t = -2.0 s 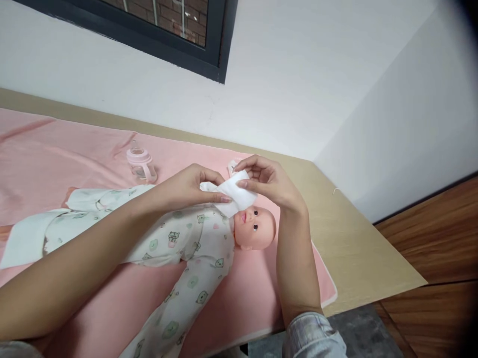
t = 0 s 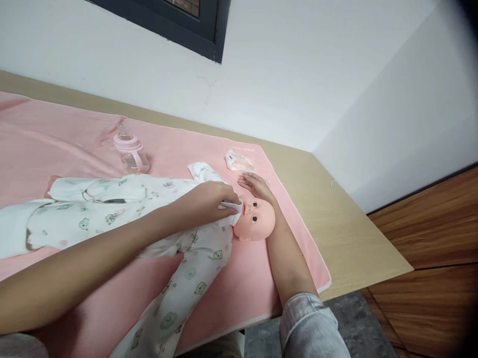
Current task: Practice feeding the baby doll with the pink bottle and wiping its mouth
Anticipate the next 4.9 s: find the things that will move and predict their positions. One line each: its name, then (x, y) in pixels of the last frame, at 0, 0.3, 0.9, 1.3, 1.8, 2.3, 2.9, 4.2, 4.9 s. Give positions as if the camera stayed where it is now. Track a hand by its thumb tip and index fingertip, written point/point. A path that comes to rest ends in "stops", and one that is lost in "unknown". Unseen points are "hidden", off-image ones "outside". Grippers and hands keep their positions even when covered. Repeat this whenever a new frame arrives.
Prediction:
white folded wipe: (232, 212) (231, 210) (235, 202) (238, 200) (242, 204) (242, 202) (238, 211) (234, 211) (236, 202)
left hand: (233, 210)/(233, 217) (233, 208)/(234, 212) (232, 200)/(239, 201) (232, 197)/(241, 200) (233, 202)/(245, 208) (232, 199)/(243, 204) (232, 208)/(241, 214) (233, 208)/(232, 213) (235, 201)/(237, 205)

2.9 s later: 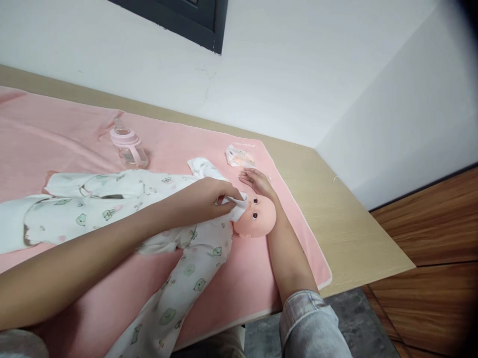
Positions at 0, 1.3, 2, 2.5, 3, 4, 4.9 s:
white folded wipe: (238, 207) (233, 207) (235, 198) (237, 195) (241, 203) (212, 166) (254, 163)
left hand: (231, 204)/(240, 210) (232, 204)/(232, 209) (234, 197)/(236, 201) (232, 192)/(239, 197) (232, 198)/(243, 204) (210, 164)/(219, 166) (91, 87)/(94, 86)
right hand: (246, 171)/(245, 170) (245, 171)/(245, 170) (246, 171)/(245, 170) (246, 171)/(245, 170) (246, 171)/(245, 170) (247, 162)/(246, 163) (258, 165)/(254, 156)

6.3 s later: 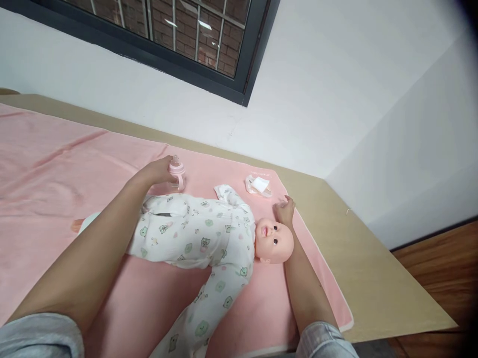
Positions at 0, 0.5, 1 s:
pink baby bottle: (176, 173) (181, 169) (219, 172)
clear bottle cap: (282, 201) (282, 207) (288, 187)
left hand: (183, 176)/(176, 164) (186, 170)/(177, 155) (220, 178)/(222, 158)
right hand: (276, 205)/(285, 195) (276, 205)/(289, 200) (282, 187)/(291, 180)

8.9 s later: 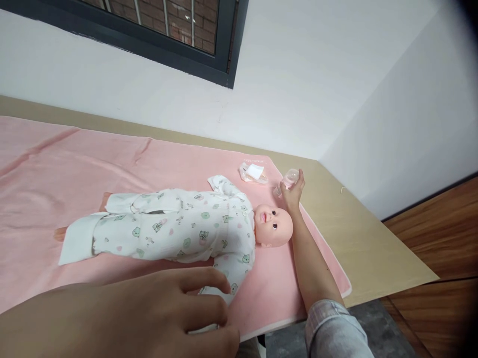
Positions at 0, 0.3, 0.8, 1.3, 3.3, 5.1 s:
pink baby bottle: (284, 186) (286, 183) (275, 167) (239, 185) (137, 172) (137, 172)
clear bottle cap: (293, 176) (296, 175) (301, 149) (260, 177) (286, 192) (286, 195)
right hand: (282, 183)/(300, 170) (285, 180)/(305, 168) (281, 166)/(316, 133) (237, 196)/(267, 149) (281, 187)/(289, 185) unknown

